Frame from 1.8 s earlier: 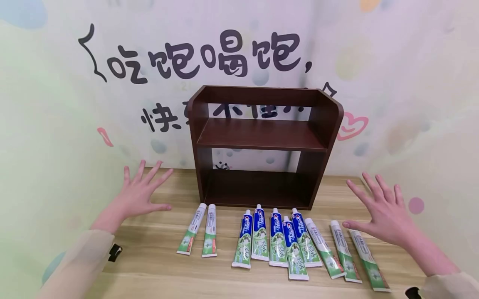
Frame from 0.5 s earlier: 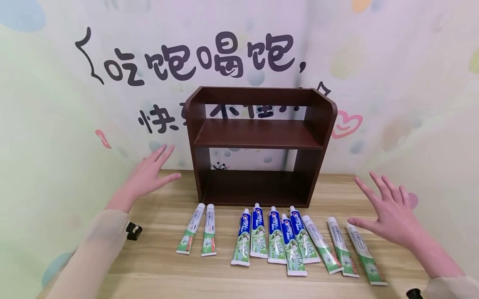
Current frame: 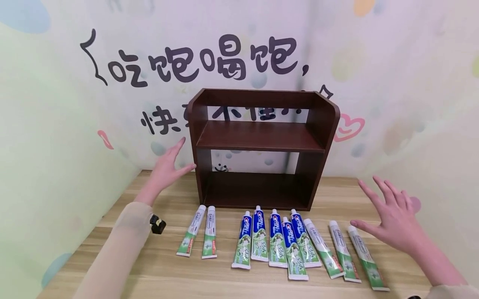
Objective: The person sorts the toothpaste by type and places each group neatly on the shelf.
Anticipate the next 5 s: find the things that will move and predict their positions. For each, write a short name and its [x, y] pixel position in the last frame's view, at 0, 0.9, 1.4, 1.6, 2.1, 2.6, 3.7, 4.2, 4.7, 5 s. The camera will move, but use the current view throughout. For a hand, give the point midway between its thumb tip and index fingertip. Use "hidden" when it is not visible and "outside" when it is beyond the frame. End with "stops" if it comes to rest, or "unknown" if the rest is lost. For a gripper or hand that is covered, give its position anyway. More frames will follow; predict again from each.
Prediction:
white and green toothpaste tube: [367, 258] [367, 258] [367, 258] [367, 258] [367, 258] [367, 258] [363, 257] [363, 257] [356, 242] [347, 229]
left hand: [190, 151] [197, 144] stops
right hand: [355, 203] [357, 208] [361, 216] [360, 220] [361, 228] [360, 238] [355, 247] [358, 247] [354, 232] [345, 219]

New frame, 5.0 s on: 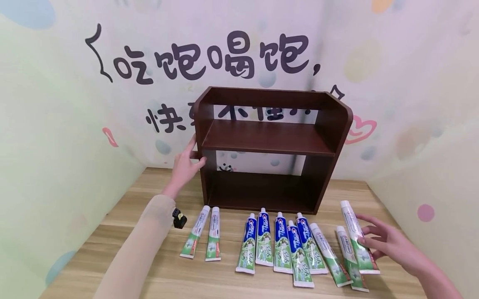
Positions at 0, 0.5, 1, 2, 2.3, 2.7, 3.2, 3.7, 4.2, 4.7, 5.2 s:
white and green toothpaste tube: [358, 238] [345, 212] [335, 196] [296, 147] [286, 135] [280, 124] [256, 115] [239, 114] [226, 116] [224, 122] [222, 126]
left hand: [201, 144] [202, 144] [201, 144] [202, 144] [202, 140] [202, 129] stops
right hand: [356, 226] [345, 204] [338, 190] [299, 147] [289, 135] [283, 122] [260, 116] [241, 115] [229, 117] [223, 124] [221, 128]

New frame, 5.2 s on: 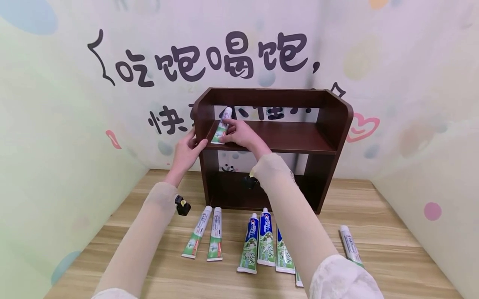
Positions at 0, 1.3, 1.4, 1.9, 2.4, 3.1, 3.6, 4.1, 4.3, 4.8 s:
right hand: [220, 128] [216, 132] [216, 132] [216, 130] [222, 128] [258, 136] [290, 159] [320, 182] [328, 190] [345, 208]

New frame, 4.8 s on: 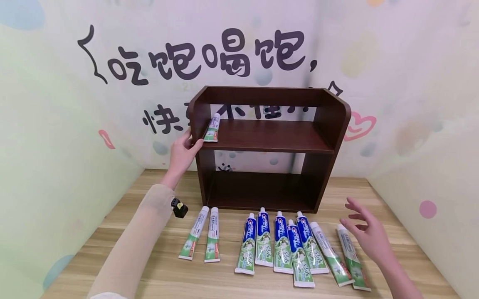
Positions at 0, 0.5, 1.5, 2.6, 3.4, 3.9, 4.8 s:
white and green toothpaste tube: [352, 257] [352, 257] [352, 260] [350, 258] [350, 260] [352, 261] [342, 251]
left hand: [199, 132] [198, 132] [197, 133] [198, 134] [195, 130] [194, 108] [198, 108]
right hand: [342, 208] [354, 223] [350, 247] [343, 246] [346, 245] [347, 245] [346, 238]

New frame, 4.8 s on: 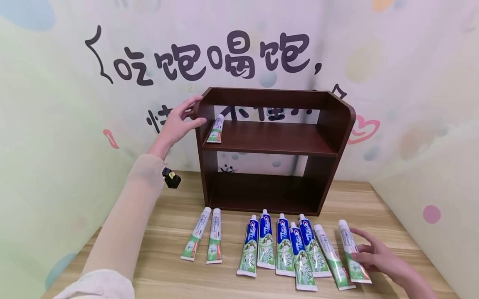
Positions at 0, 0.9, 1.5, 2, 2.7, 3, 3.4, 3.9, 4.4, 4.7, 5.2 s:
white and green toothpaste tube: [353, 252] [328, 207] [311, 172] [293, 141] [272, 117] [267, 109] [260, 106] [248, 108] [237, 122] [235, 123] [233, 128]
right hand: [349, 241] [327, 197] [311, 163] [294, 133] [275, 111] [270, 104] [262, 101] [250, 103] [240, 116] [236, 120] [232, 125]

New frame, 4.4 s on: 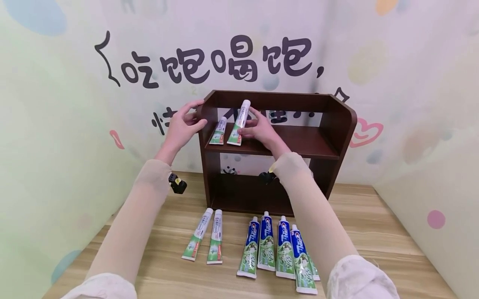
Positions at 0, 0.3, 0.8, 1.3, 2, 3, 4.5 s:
white and green toothpaste tube: [239, 124] [238, 125] [236, 130] stops
right hand: [242, 118] [239, 122] [235, 127] [234, 130] [232, 133] [233, 135] [255, 117]

